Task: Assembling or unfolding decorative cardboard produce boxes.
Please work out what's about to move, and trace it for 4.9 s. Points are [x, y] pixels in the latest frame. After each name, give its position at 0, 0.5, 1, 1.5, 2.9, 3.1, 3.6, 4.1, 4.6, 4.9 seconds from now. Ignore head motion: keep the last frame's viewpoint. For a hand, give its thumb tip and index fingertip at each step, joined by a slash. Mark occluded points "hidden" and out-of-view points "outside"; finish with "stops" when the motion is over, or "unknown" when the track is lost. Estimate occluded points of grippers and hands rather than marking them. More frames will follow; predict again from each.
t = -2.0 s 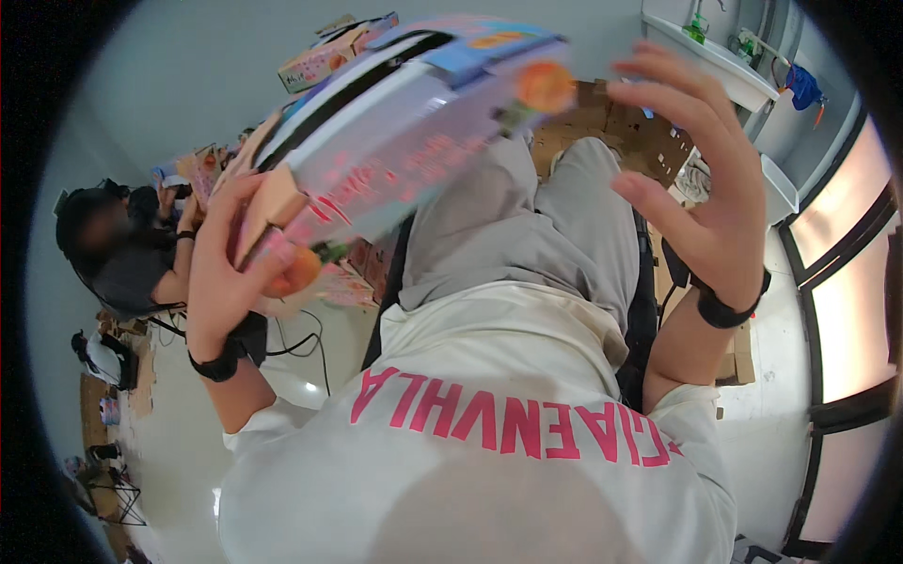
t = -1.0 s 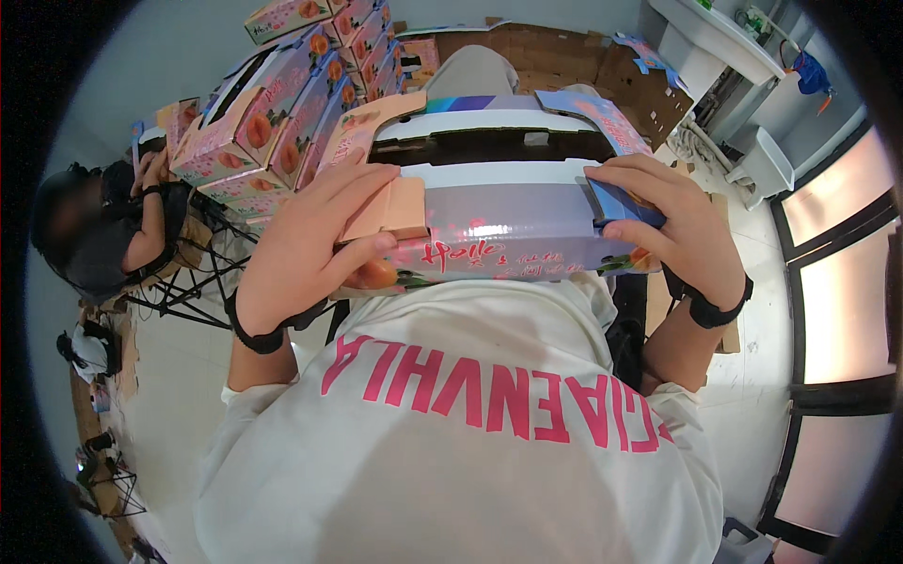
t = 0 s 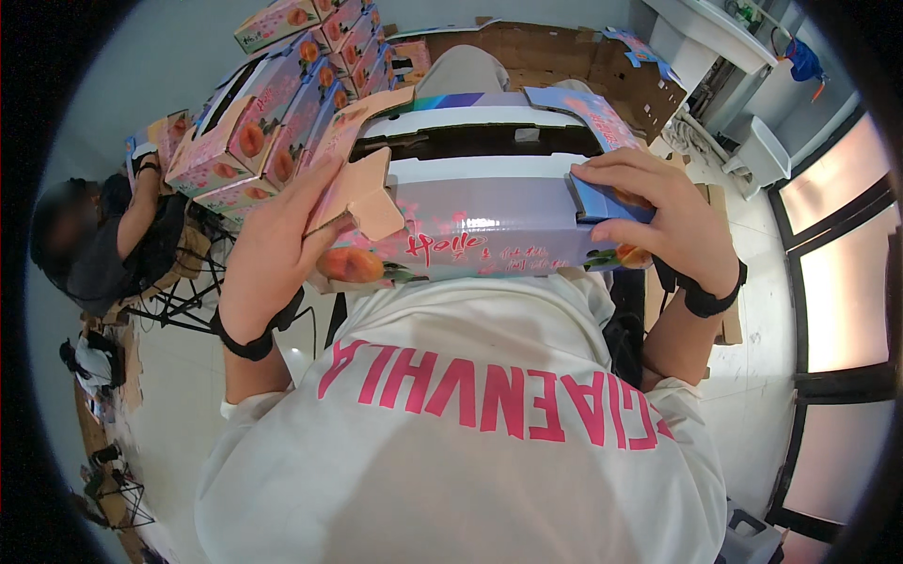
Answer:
pink and blue peach box: [477, 180] [464, 178] [486, 169] [480, 167] [489, 157] [490, 157] [490, 155] [500, 159] [506, 154] [503, 184]
left hand: [338, 224]/[332, 156] [298, 191]/[291, 150] [333, 203]/[338, 146] [325, 189]/[332, 130] [338, 178]/[348, 116] [339, 179]/[350, 118] [339, 177]/[351, 116] [343, 179]/[344, 132] [296, 174]/[297, 162] [308, 196]/[318, 176]
right hand: [598, 239]/[584, 171] [597, 234]/[585, 172] [608, 200]/[604, 140] [625, 245]/[604, 156] [585, 122]/[583, 88] [587, 120]/[587, 86] [588, 119]/[588, 86] [625, 93]/[622, 63] [715, 182]/[695, 177] [703, 238]/[691, 239]

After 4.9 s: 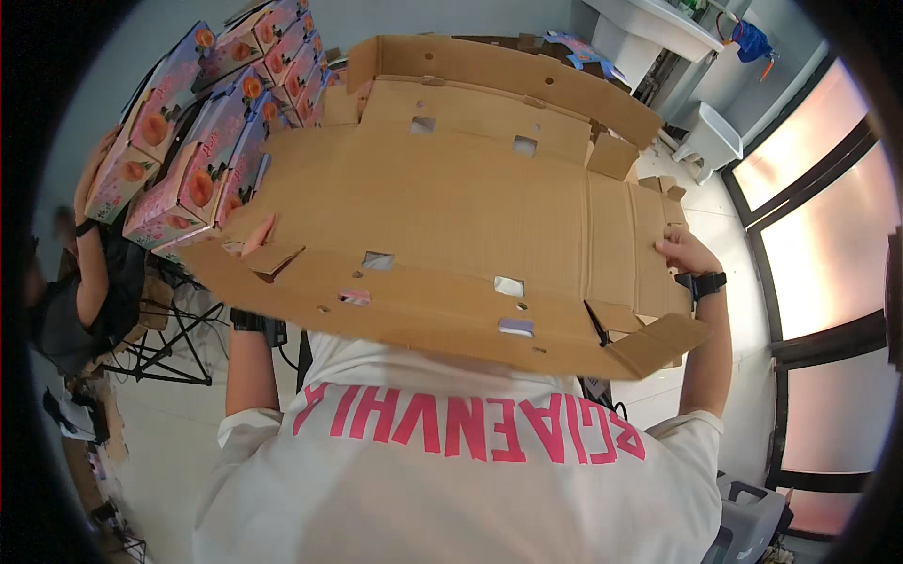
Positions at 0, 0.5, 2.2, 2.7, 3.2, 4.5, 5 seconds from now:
pink and blue peach box: [451, 209] [464, 196] [635, 253] [612, 299] stops
pink and blue peach box with yellow flap: [148, 124] [148, 124] [148, 124] [148, 124] [148, 124] [147, 132] [428, 200]
left hand: [262, 239]/[270, 217] [231, 237]/[261, 198] [262, 208]/[281, 197] [261, 209]/[284, 195] [237, 203]/[258, 188] [155, 191]/[128, 149] [348, 300]/[353, 209]
right hand: [658, 234]/[647, 236] [643, 221]/[636, 224] [656, 332]/[653, 335] [655, 317]/[655, 310] [669, 520]/[664, 505] [670, 533]/[659, 462] [545, 245]/[528, 154]

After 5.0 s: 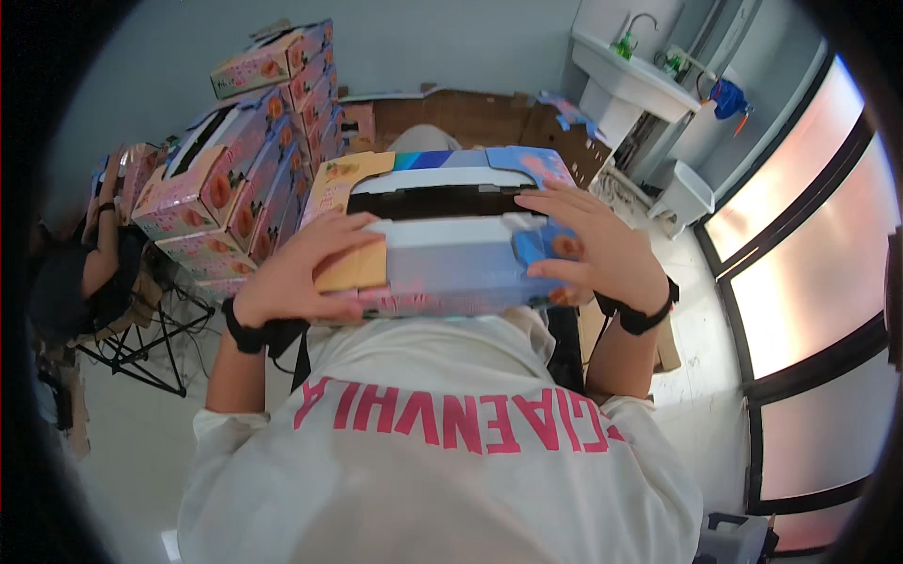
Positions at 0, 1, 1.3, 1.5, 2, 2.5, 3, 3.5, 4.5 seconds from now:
left hand: [358, 311]/[373, 231] [359, 273]/[367, 222] [353, 269]/[369, 221] [351, 268]/[367, 220] [351, 267]/[366, 220] [351, 264]/[362, 219] [353, 266]/[366, 222] [346, 251]/[353, 209] [287, 224]/[282, 211]
right hand: [534, 275]/[525, 199] [680, 476]/[669, 475] [683, 496]/[679, 497] [695, 502]/[697, 503] [701, 503]/[711, 504] [654, 492]/[654, 485] [512, 254]/[506, 200] [517, 283]/[499, 219] [541, 281]/[540, 218]

